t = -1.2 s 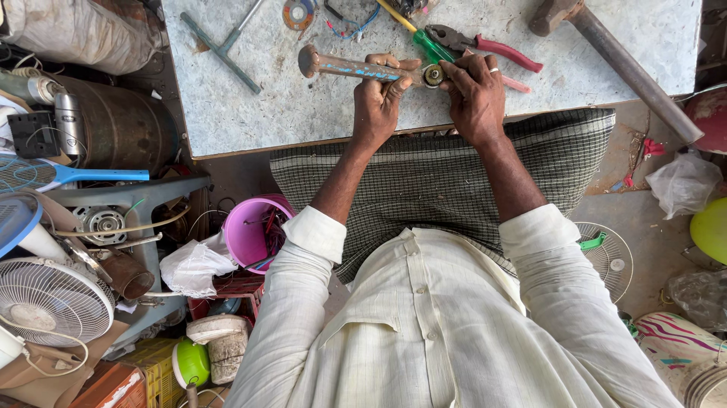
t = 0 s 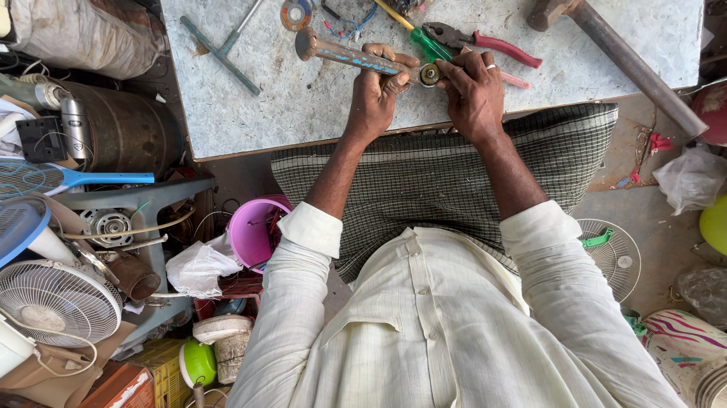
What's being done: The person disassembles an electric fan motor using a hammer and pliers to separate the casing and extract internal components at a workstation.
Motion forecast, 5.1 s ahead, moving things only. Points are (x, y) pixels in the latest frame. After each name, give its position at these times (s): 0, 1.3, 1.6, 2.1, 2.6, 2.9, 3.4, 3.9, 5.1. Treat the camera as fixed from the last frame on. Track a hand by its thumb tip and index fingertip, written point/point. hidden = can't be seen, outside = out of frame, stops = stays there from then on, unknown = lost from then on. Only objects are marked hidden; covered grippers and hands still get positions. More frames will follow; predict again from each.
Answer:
blue rusty metal chisel: (357, 58) (369, 58) (368, 54) (379, 51) (383, 83) (383, 83) (385, 94) (389, 108) (458, 52)
left hand: (403, 71)/(395, 60) (390, 63)/(386, 26) (371, 36)/(375, 61) (370, 66)/(384, 68) (381, 95)/(393, 88) (379, 98)/(392, 87) (389, 100)/(392, 101) (399, 118)/(396, 116) (498, 71)/(464, 75)
right hand: (440, 80)/(439, 62) (435, 83)/(436, 65) (434, 83)/(435, 64) (435, 82)/(436, 63) (437, 82)/(438, 64) (437, 83)/(440, 64) (437, 84)/(442, 65) (436, 90)/(443, 65) (443, 97)/(448, 68)

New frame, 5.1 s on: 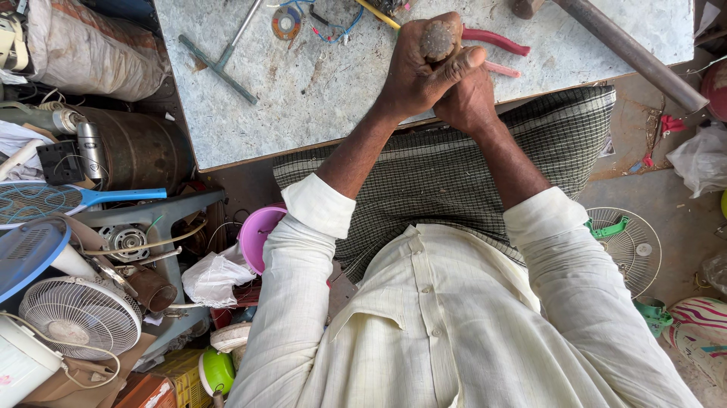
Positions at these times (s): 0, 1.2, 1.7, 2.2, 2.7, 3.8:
blue rusty metal chisel: (438, 45) (349, 62) (364, 62) (361, 63) (361, 64) (363, 51)
left hand: (478, 61)/(447, 67) (377, 60)/(372, 74) (389, 60)/(383, 76) (365, 46)/(368, 69) (364, 51)/(375, 66) (367, 27)/(383, 52)
right hand: (435, 93)/(438, 64) (428, 90)/(429, 43) (419, 91)/(424, 51) (418, 96)/(421, 58) (417, 97)/(421, 57) (434, 86)/(445, 30)

